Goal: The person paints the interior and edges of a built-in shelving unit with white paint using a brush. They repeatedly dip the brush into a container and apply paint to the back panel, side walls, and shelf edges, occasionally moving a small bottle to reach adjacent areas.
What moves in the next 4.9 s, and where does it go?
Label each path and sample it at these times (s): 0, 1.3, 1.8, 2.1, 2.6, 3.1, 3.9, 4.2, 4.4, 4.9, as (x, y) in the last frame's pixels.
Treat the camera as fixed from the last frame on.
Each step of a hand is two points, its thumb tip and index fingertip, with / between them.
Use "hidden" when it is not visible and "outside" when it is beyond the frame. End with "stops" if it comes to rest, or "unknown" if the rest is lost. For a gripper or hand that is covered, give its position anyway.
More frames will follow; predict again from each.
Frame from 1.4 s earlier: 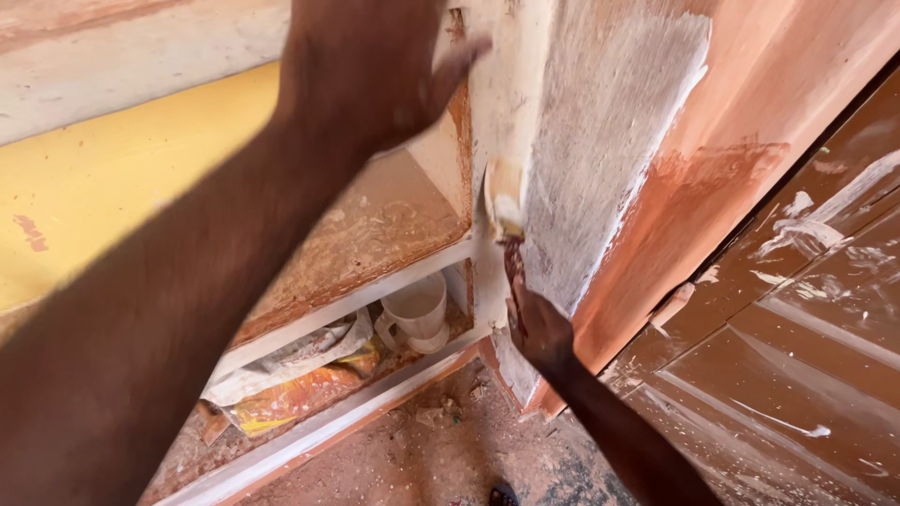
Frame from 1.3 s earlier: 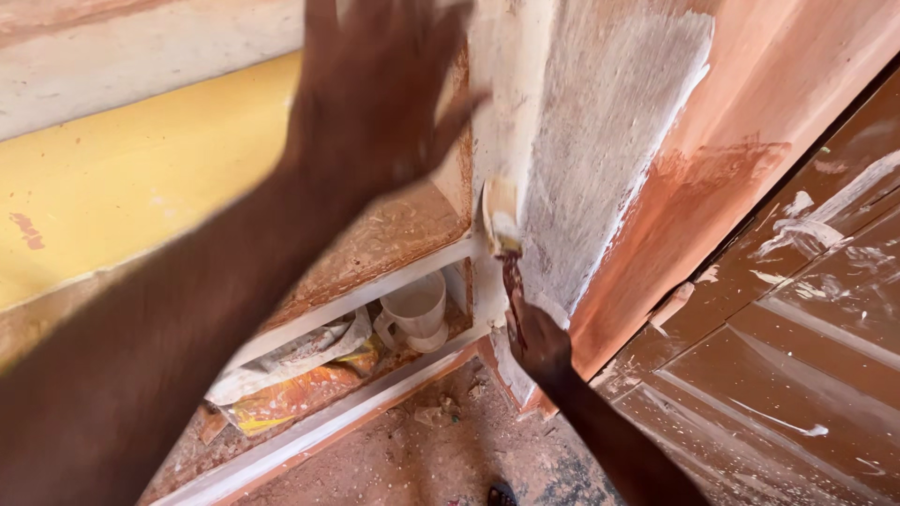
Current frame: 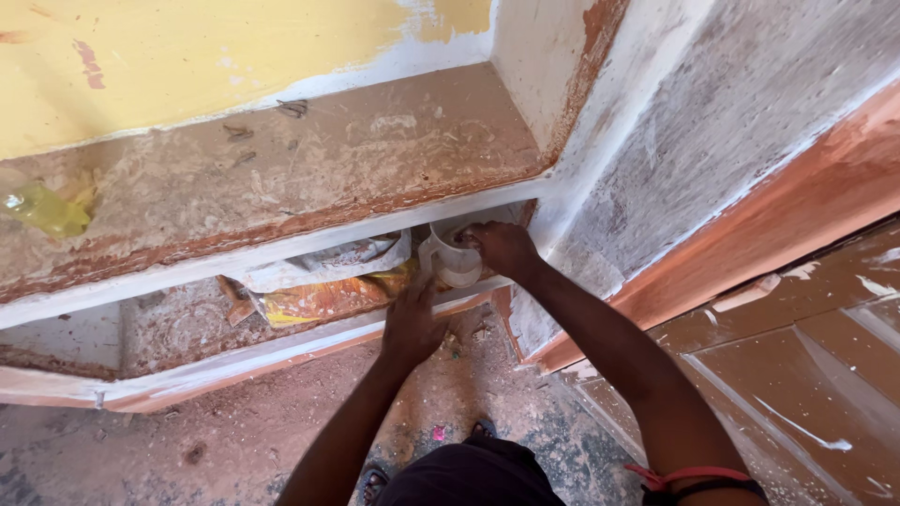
paintbrush with dark red handle: (465, 236) (528, 240) (552, 241) (544, 249) (521, 242) (539, 254) (530, 254) (553, 261) (556, 261) (562, 267)
left hand: (449, 319)/(429, 275) (469, 276)/(459, 239) (475, 274)/(464, 237) (465, 280)/(451, 243) (455, 286)/(442, 248) (456, 284)/(441, 248) (454, 284)/(440, 247) (455, 284)/(441, 246) (454, 284)/(440, 245) (435, 313)/(434, 299)
right hand: (471, 243)/(468, 230) (548, 256)/(539, 238) (578, 261)/(570, 246) (580, 265)/(570, 249) (548, 241)/(542, 240) (583, 261)/(575, 263) (577, 262)/(567, 261) (606, 270)/(595, 270) (606, 282)/(597, 278) (618, 312)/(614, 293)

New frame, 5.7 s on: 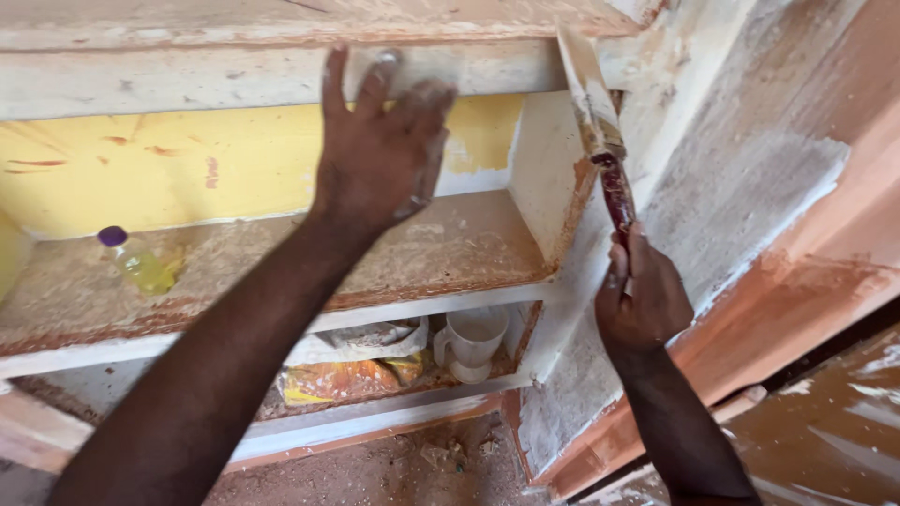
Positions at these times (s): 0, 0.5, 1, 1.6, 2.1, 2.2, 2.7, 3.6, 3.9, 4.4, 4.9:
paintbrush with dark red handle: (606, 155) (353, 172) (193, 129) (710, 108) (607, 103) (518, 95) (574, 93) (382, 125) (17, 178) (466, 107) (580, 118)
left hand: (439, 129)/(440, 92) (157, 85)/(157, 40) outside (51, 120)/(36, 80) (70, 117)/(58, 77) (74, 116)/(63, 77) (84, 107)/(72, 69) (42, 109)/outside outside (27, 120)/outside (44, 122)/outside
right hand: (618, 243)/(636, 225) (347, 260)/(355, 229) (270, 166)/(262, 139) (804, 145)/(791, 138) (616, 139)/(614, 134) (517, 153)/(525, 142) (676, 114)/(660, 120) (349, 190)/(354, 178) (53, 262)/(61, 228) (568, 118)/(562, 119) (608, 174)/(594, 177)

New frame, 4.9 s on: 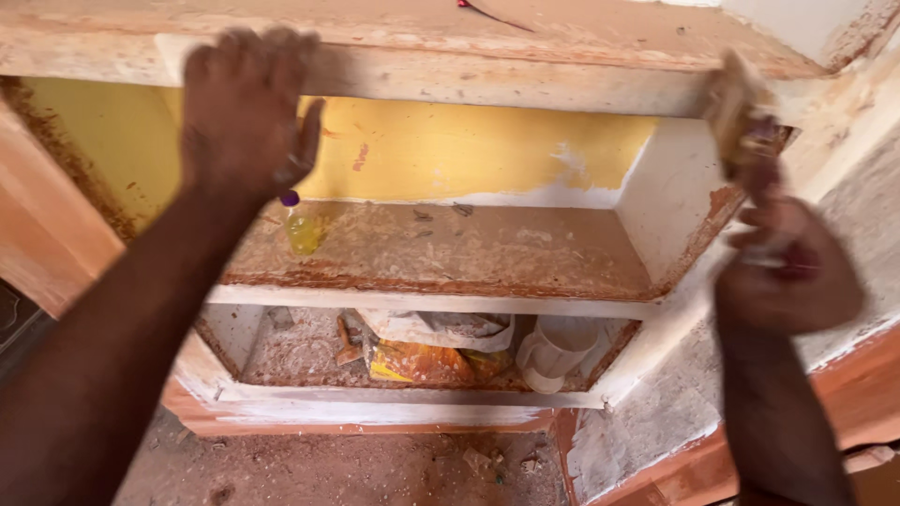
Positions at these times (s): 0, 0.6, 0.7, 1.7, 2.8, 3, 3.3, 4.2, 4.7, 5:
paintbrush with dark red handle: (757, 155) (310, 125) (311, 130) (266, 115) (314, 121) (277, 141) (37, 119) (289, 159) outside outside
left hand: (318, 104)/(300, 40) (292, 168)/(299, 127) (299, 155)/(308, 116) (261, 114)/(264, 113) (327, 141)/(323, 129) (268, 150)/(271, 141) (43, 111)/(32, 107) (282, 171)/(290, 164) outside outside
right hand: (781, 208)/(757, 210) (254, 180)/(249, 139) (245, 193)/(241, 147) (490, 135)/(497, 40) (475, 137)/(500, 54) (474, 138)/(500, 55) (470, 139)/(500, 57) (470, 137)/(511, 61) (460, 133)/(503, 58) (458, 134)/(503, 58)

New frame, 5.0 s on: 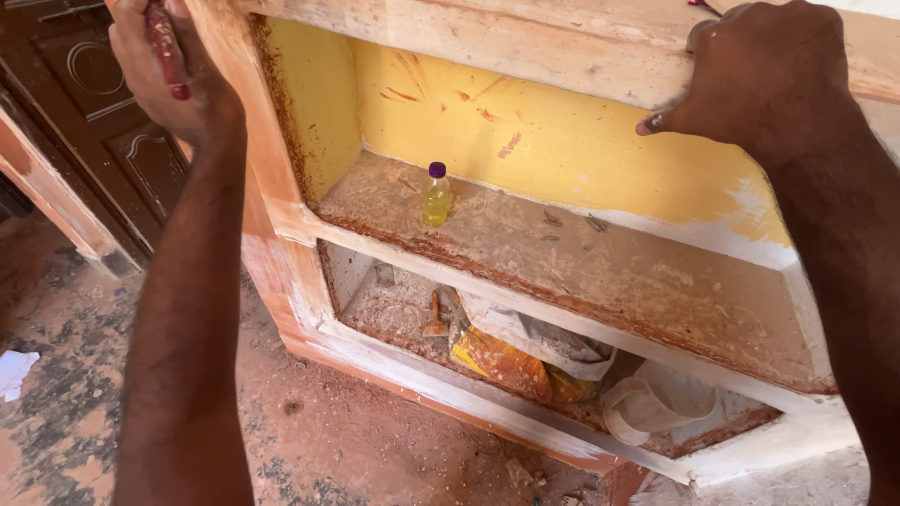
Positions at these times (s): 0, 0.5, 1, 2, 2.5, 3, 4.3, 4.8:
paintbrush with dark red handle: (157, 21) (336, 73) (229, 31) (549, 133) (550, 315) (661, 440) (664, 402) (676, 406)
left hand: outside (345, 91)/(344, 91) (248, 51)/(249, 46) (572, 167)/(569, 151) (551, 344)/(547, 335) (651, 462)/(652, 451) (677, 405)/(672, 395) (692, 410)/(678, 394)
right hand: (642, 146)/(726, 74) (646, 142)/(727, 79) (641, 145)/(711, 73) (638, 143)/(701, 64) (759, 235)/(774, 189) outside outside outside

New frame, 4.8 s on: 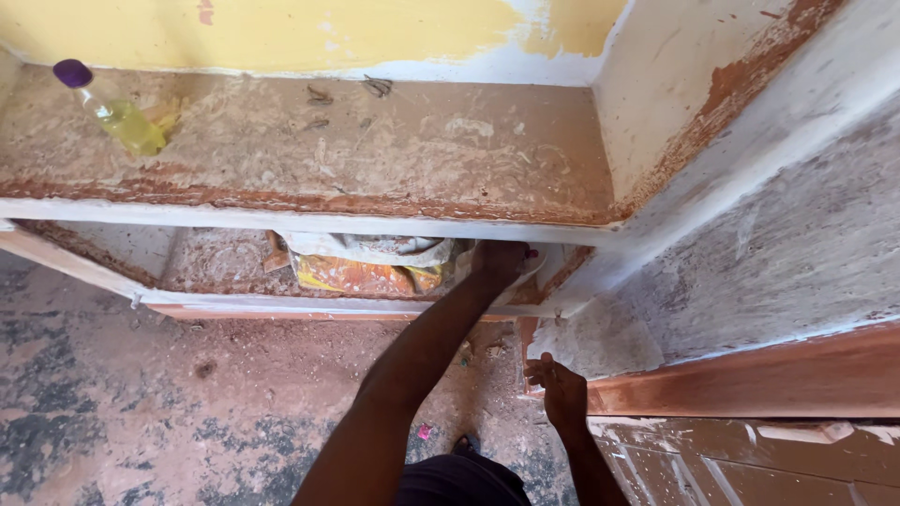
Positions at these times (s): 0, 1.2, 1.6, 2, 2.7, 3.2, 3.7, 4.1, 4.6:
paintbrush with dark red handle: (526, 254) (514, 296) (512, 309) (497, 297) (458, 277) (448, 283) (460, 285) (446, 281) (458, 282)
left hand: (540, 254)/(527, 242) (512, 318)/(521, 302) (507, 337)/(520, 317) (496, 312)/(498, 296) (440, 286)/(436, 282) (437, 291)/(429, 286) (450, 291)/(444, 289) (434, 289)/(427, 285) (449, 290)/(444, 285)
right hand: (544, 354)/(527, 361) (533, 355)/(521, 363) (528, 354)/(516, 362) (524, 357)/(513, 364) (525, 359)/(515, 369) (520, 360)/(510, 368) (515, 360)/(507, 369) (519, 361)/(509, 369) (504, 324)/(538, 281)

